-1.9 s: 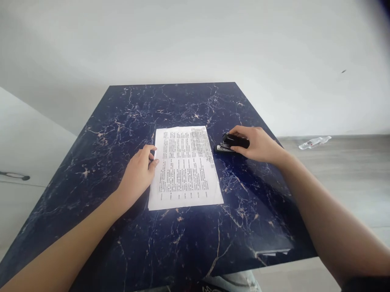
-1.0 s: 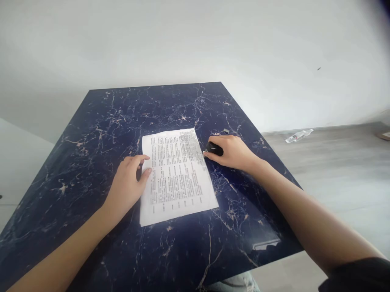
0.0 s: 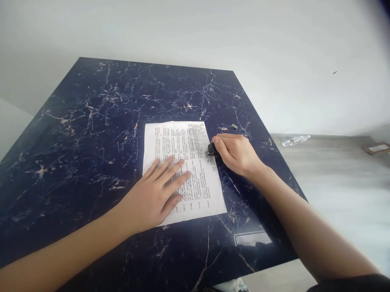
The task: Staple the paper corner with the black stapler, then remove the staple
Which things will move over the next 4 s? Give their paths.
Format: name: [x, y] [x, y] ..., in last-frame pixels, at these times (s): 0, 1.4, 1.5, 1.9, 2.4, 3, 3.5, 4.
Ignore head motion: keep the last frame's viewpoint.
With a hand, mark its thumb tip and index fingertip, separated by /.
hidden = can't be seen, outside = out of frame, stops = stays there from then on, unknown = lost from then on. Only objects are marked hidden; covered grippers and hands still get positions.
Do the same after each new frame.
printed paper sheets: [182, 170] [180, 168] [180, 169] [181, 173] [195, 180] [230, 177] [209, 173] [107, 168]
black stapler with orange button: [216, 149] [222, 144] [221, 146] [219, 144] [203, 181] [249, 190] stops
left hand: [181, 195]/[194, 175] [180, 193]/[193, 176] [180, 193]/[192, 176] [172, 182]/[178, 165] [148, 164]/[152, 161] [141, 154]/[129, 175] outside outside
right hand: [215, 139]/[224, 153] [224, 132]/[222, 145] [220, 139]/[223, 145] [210, 148]/[217, 148] [204, 188]/[194, 174] [256, 131]/[242, 125] [200, 142]/[202, 121] [88, 135]/[102, 112]

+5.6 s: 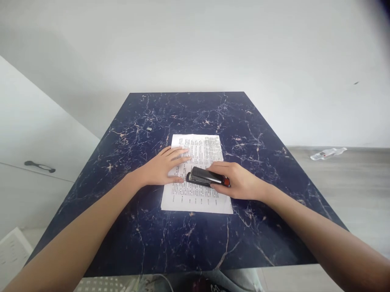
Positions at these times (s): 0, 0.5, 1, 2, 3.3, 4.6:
black stapler with orange button: [208, 178] [208, 178] [207, 178] [212, 162] [209, 171] [209, 171]
small strip of staples: [149, 129] [149, 129] [149, 129] [149, 129] [148, 130] [178, 156]
small strip of staples: hidden hidden hidden hidden [246, 137] [239, 134]
left hand: [184, 181]/[194, 159] [183, 186]/[193, 159] [183, 186]/[193, 159] [186, 157]/[192, 155] [148, 136]/[150, 133] [180, 157]/[179, 156]
right hand: [212, 186]/[209, 183] [226, 182]/[211, 177] [223, 183]/[213, 176] [219, 170]/[203, 167] [251, 137]/[243, 139] [241, 149]/[230, 151]

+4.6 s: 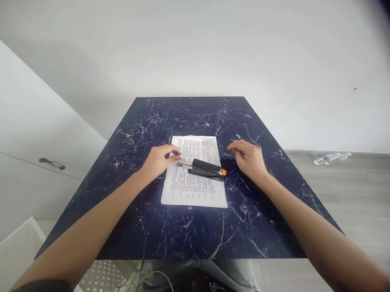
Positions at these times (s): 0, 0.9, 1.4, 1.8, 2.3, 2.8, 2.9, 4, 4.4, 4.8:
printed paper sheets: [194, 169] [194, 169] [194, 169] [194, 169] [194, 169] [194, 169] [194, 169] [189, 183] [186, 176] [185, 176]
black stapler with orange button: [207, 170] [209, 171] [208, 171] [208, 170] [208, 171] [207, 170] [209, 171] [204, 177] [235, 152] [232, 160]
left hand: [181, 156]/[180, 154] [191, 169]/[191, 167] [190, 165]/[190, 164] [190, 165]/[190, 165] [191, 167]/[190, 165] [185, 172]/[188, 162] [180, 169]/[186, 163] [176, 150]/[172, 142] [172, 146]/[171, 140] [172, 146]/[168, 133]
right hand: [237, 150]/[227, 152] [227, 160]/[217, 166] [226, 161]/[216, 166] [226, 162]/[217, 166] [225, 162]/[217, 167] [220, 166]/[214, 162] [215, 177]/[210, 164] [207, 180]/[201, 168] [236, 155]/[231, 147] [233, 161]/[227, 154]

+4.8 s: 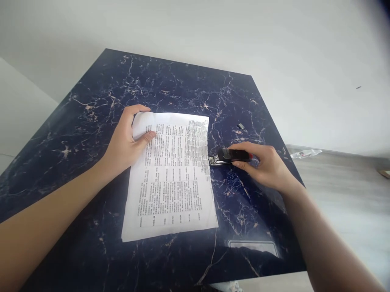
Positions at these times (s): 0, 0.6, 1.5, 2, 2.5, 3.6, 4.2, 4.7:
printed paper sheets: [171, 174] [173, 171] [170, 169] [172, 170] [172, 175] [248, 199] [249, 199] [243, 193]
black stapler with orange button: [232, 157] [228, 158] [220, 161] [225, 159] [237, 148] [261, 198] [129, 177] [129, 177]
left hand: [155, 133]/[149, 111] [154, 135]/[148, 111] [155, 133]/[149, 113] [155, 134]/[150, 113] [156, 133]/[151, 115] [152, 125]/[149, 116] [149, 125]/[148, 122] [145, 124]/[145, 121]
right hand: [237, 161]/[229, 151] [226, 163]/[217, 149] [219, 166]/[208, 155] [227, 163]/[213, 148] [240, 154]/[238, 143] [262, 212]/[256, 181] [234, 155]/[237, 130] [225, 153]/[228, 130]

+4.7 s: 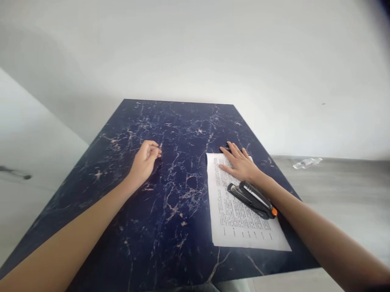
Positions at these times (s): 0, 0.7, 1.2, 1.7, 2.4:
printed paper sheets: [241, 199] [141, 200] [135, 198] stops
left hand: [159, 149]/[158, 147] [68, 134]/[71, 151] [75, 135]/[77, 152] [63, 151]/[46, 177] [43, 283]/[31, 287]
right hand: [221, 166]/[222, 147] [127, 166]/[143, 145] [123, 162]/[131, 145] [124, 163]/[128, 150] [127, 163]/[130, 152]

